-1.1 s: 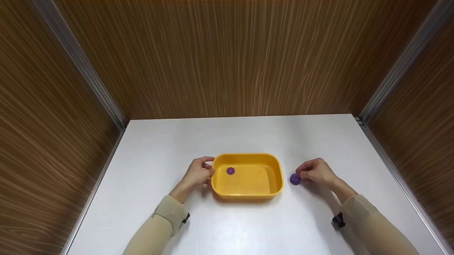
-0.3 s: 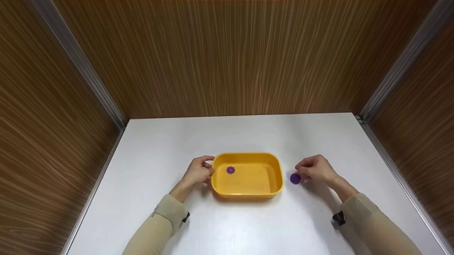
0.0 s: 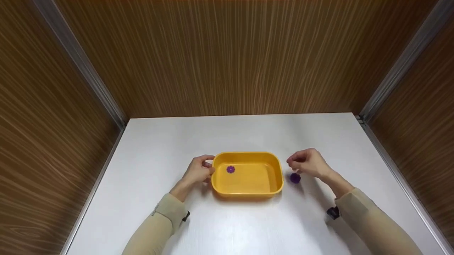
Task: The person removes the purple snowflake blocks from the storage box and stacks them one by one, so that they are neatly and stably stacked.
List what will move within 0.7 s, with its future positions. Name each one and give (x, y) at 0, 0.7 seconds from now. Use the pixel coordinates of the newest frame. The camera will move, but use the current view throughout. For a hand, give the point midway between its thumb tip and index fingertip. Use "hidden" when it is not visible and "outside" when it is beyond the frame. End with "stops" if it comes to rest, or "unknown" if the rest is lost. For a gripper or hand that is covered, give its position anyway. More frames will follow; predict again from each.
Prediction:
right hand: (292, 162) (264, 163)

